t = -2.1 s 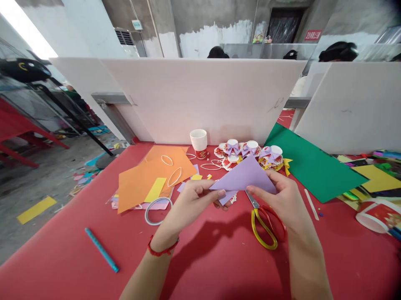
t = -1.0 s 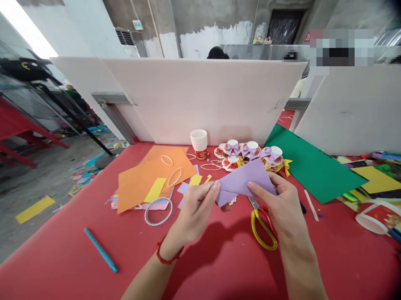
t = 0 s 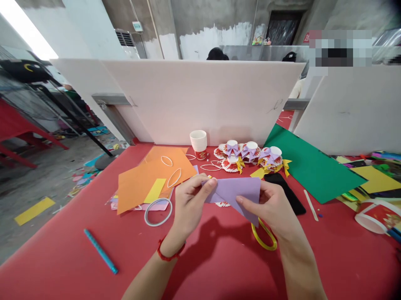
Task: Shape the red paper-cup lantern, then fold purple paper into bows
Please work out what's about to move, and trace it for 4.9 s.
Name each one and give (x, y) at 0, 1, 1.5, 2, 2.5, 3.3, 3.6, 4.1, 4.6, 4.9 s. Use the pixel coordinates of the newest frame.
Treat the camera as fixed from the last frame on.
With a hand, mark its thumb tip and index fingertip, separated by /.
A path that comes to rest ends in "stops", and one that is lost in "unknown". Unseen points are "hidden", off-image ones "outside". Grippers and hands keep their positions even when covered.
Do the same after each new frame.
purple paper sheet: (237, 193) (237, 232) (221, 226) (207, 209) (214, 204) (224, 221) (216, 219) (180, 191) (202, 201) (166, 196)
left hand: (219, 175)/(210, 194) (227, 186)/(227, 198) (212, 177)/(214, 179) (206, 171)/(205, 180) (214, 174)/(211, 179) (228, 186)/(227, 192) (213, 179)/(213, 193) (157, 158)/(162, 166) (208, 187)/(198, 182) (168, 177)/(166, 178)
right hand: (234, 197)/(234, 188) (232, 191)/(232, 199) (226, 189)/(232, 208) (226, 190)/(236, 210) (226, 192)/(231, 204) (231, 189)/(230, 197) (228, 195)/(226, 202) (242, 182)/(239, 189) (208, 187)/(207, 187) unknown

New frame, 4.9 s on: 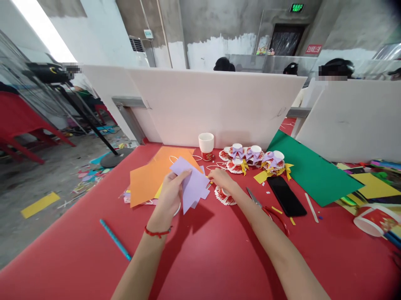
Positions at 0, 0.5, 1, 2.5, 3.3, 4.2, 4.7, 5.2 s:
purple paper sheet: (192, 183) (194, 183) (216, 182) (231, 186) (234, 185) (238, 187) (226, 173) (229, 173)
yellow-handled craft knife: hidden hidden (260, 162) (258, 176) (261, 174) (264, 173) (261, 174) (274, 186)
left hand: (195, 168)/(191, 170) (198, 169)/(192, 171) (217, 164)/(212, 167) (228, 160)/(225, 166) (211, 154)/(213, 158) (239, 168)/(235, 175) (233, 161)/(225, 175) (234, 162)/(226, 175)

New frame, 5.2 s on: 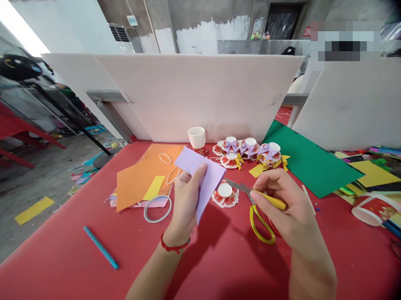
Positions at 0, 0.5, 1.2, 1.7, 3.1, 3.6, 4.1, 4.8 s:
purple paper sheet: (206, 177) (211, 178) (211, 182) (197, 179) (192, 180) (193, 180) (212, 189) (212, 200)
yellow-handled craft knife: (258, 196) (259, 192) (250, 189) (245, 190) (239, 192) (240, 194) (242, 196) (239, 198)
left hand: (212, 162)/(204, 179) (221, 167)/(213, 174) (227, 176)/(219, 175) (219, 174)/(213, 177) (222, 185)/(211, 186) (222, 189)/(211, 189) (236, 206)/(227, 195) (212, 183)/(206, 195)
right hand: (251, 190)/(256, 190) (248, 185)/(252, 185) (241, 183)/(239, 176) (234, 185)/(231, 193) (238, 187)/(235, 201) (242, 190)/(240, 207) (245, 193)/(244, 211) (244, 196)/(242, 213)

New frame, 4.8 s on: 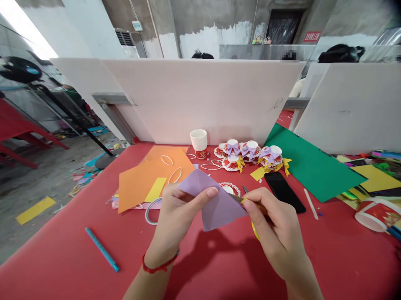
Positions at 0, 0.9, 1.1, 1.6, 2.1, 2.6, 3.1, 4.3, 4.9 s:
purple paper sheet: (216, 203) (219, 208) (224, 212) (233, 216) (229, 221) (234, 225) (240, 227) (196, 191) (209, 182)
yellow-handled craft knife: (242, 201) (245, 203) (247, 202) (249, 202) (245, 204) (246, 202) (249, 202) (210, 217) (219, 222)
left hand: (216, 186)/(211, 197) (222, 190)/(216, 203) (229, 193)/(220, 205) (242, 201)/(236, 208) (224, 188)/(219, 205) (231, 193)/(226, 209) (237, 198)/(237, 208) (191, 166)/(187, 173) (188, 159)/(189, 166)
right hand: (247, 199)/(245, 216) (249, 200)/(246, 217) (250, 200)/(247, 217) (253, 200)/(250, 216) (248, 202)/(243, 216) (251, 202)/(247, 217) (254, 203)/(251, 218) (208, 203)/(212, 209) (212, 184)/(223, 180)

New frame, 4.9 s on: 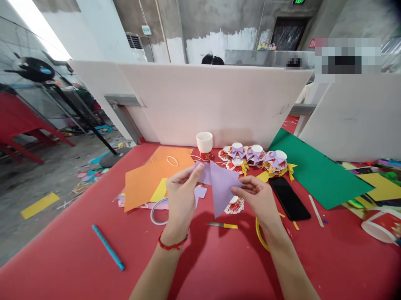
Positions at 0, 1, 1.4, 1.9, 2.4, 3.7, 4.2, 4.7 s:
purple paper sheet: (222, 185) (240, 190) (254, 182) (247, 181) (237, 181) (235, 184) (235, 183) (248, 197)
purple paper offcut strip: (204, 173) hidden hidden hidden hidden hidden hidden (233, 187)
left hand: (206, 163)/(205, 170) (233, 175)/(233, 186) (244, 182)/(243, 184) (233, 178)/(235, 186) (249, 185)/(237, 166) (228, 180)/(227, 180) (227, 175)/(230, 176) (259, 200)/(257, 187)
right hand: (226, 188)/(234, 184) (252, 186)/(251, 190) (262, 180)/(261, 185) (256, 186)/(256, 191) (249, 189)/(248, 199) (254, 193)/(239, 193) (243, 196)/(229, 197) (261, 186)/(272, 182)

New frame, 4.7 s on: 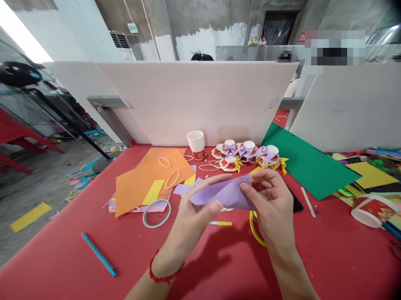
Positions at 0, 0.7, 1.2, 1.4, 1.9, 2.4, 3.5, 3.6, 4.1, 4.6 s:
purple paper sheet: (224, 194) (220, 205) (221, 206) (222, 206) (214, 207) (206, 203) (212, 177) (212, 176) (231, 164) (242, 162)
left hand: (231, 197)/(234, 183) (236, 203)/(228, 202) (233, 204)/(231, 203) (233, 205)/(232, 204) (204, 176)/(200, 193) (180, 165)/(188, 177) (201, 169)/(202, 173) (202, 169)/(202, 168) (218, 176)/(216, 173) (223, 181)/(218, 198)
right hand: (239, 182)/(250, 178) (248, 191)/(247, 191) (249, 193)/(248, 191) (249, 193)/(249, 195) (240, 195)/(240, 213) (230, 198)/(229, 218) (230, 180)/(225, 187) (233, 178)/(228, 185) (249, 171)/(248, 174) (263, 168)/(261, 171)

